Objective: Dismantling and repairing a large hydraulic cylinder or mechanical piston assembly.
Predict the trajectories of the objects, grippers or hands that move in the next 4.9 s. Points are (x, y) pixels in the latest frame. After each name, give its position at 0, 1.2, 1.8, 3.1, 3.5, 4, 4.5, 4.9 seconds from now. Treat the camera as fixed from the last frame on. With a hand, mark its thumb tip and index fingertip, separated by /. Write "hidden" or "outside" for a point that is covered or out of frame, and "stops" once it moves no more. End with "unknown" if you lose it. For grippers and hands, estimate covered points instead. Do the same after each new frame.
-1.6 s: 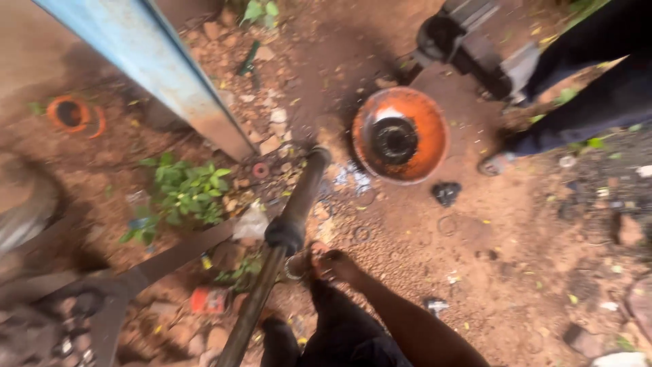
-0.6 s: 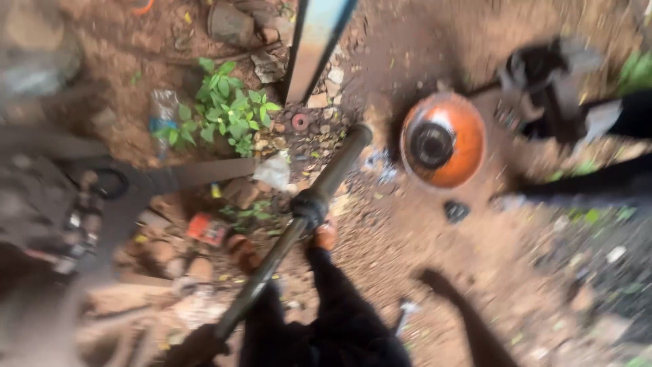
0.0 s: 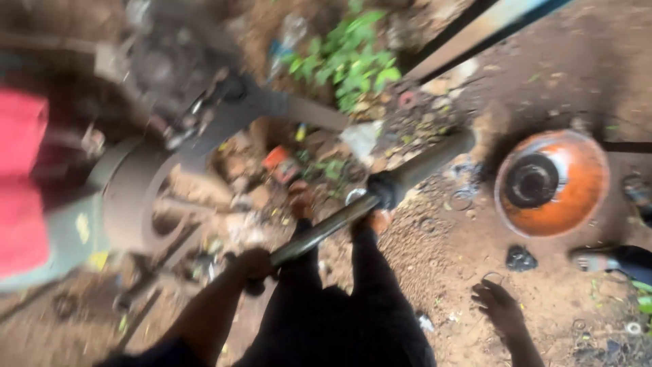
left hand: (276, 280)/(267, 268) (268, 287)/(263, 276) (268, 286)/(264, 275) (271, 273)/(265, 264) (260, 269)/(251, 258) (242, 271)/(254, 268) (261, 273)/(254, 263) (260, 275)/(255, 266)
right hand: (483, 291)/(481, 284) (463, 319)/(468, 315) (462, 318)/(466, 314) (460, 323)/(459, 318) (466, 329)/(465, 322) (455, 322)/(456, 317) stops

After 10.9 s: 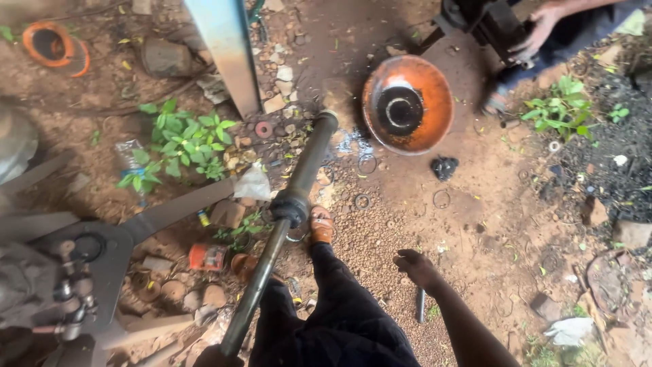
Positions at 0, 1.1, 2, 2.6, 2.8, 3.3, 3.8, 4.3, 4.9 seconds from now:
large steel hydraulic cylinder with piston rod: (290, 207) (292, 206) (293, 208) (295, 210) (296, 212) (294, 209) (299, 190) (328, 130) (374, 32)
left hand: (243, 357)/(240, 355) (245, 361)/(238, 356) (251, 365)/(241, 360) outside/(245, 362) outside/(246, 364) outside/(247, 363) (260, 362)/(249, 352) unknown
right hand: (395, 258)/(399, 252) (397, 256)/(402, 250) (400, 256)/(403, 252) (402, 257)/(404, 252) (401, 257)/(405, 253) (400, 256)/(403, 250) (399, 256)/(401, 249) (392, 254)/(395, 249) (422, 248)/(420, 248)

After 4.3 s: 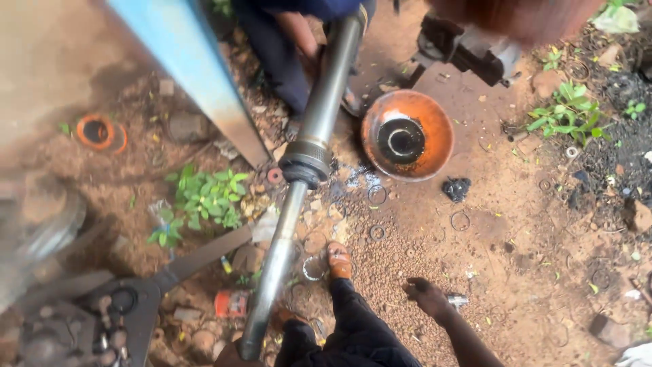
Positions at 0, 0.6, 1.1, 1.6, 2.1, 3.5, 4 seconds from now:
large steel hydraulic cylinder with piston rod: (323, 174) (347, 86) (420, 58) (447, 84) (423, 108) (408, 119) (405, 111)
right hand: (403, 286)/(408, 281) (435, 276)/(435, 276) (448, 293)/(447, 295) (459, 271)/(459, 274) (455, 268)/(457, 271) (421, 256)/(425, 259) (339, 156)/(333, 166)

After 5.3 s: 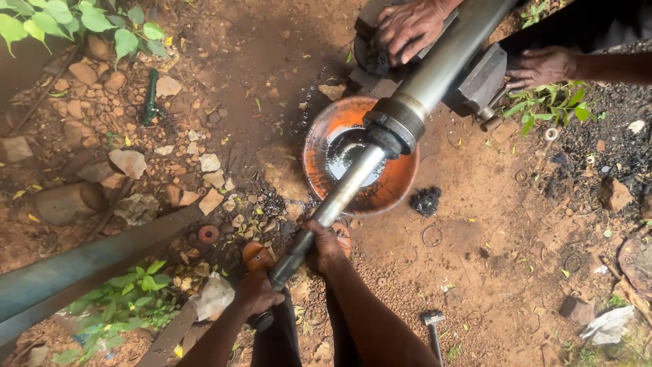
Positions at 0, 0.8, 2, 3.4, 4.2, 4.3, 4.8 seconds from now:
large steel hydraulic cylinder with piston rod: (393, 126) (398, 124) (403, 120) stops
left hand: (282, 301)/(275, 274) (284, 298)/(278, 272) (288, 292)/(279, 264) (291, 291)/(279, 266) (295, 288)/(279, 272) stops
right hand: (298, 226)/(299, 223) (300, 225)/(300, 222) (303, 219)/(304, 217) (308, 217)/(310, 214) stops

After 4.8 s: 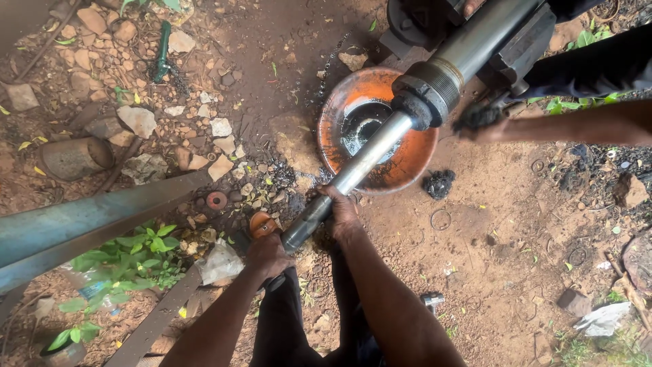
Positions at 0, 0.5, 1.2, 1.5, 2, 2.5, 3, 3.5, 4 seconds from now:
right hand: (318, 189)/(320, 188) (319, 187)/(320, 186) (319, 187)/(321, 185) (320, 187)/(320, 186) (318, 186)/(320, 185) (323, 190)/(326, 187) (320, 191)/(321, 190) (380, 180)/(360, 186) (456, 118)/(443, 124)

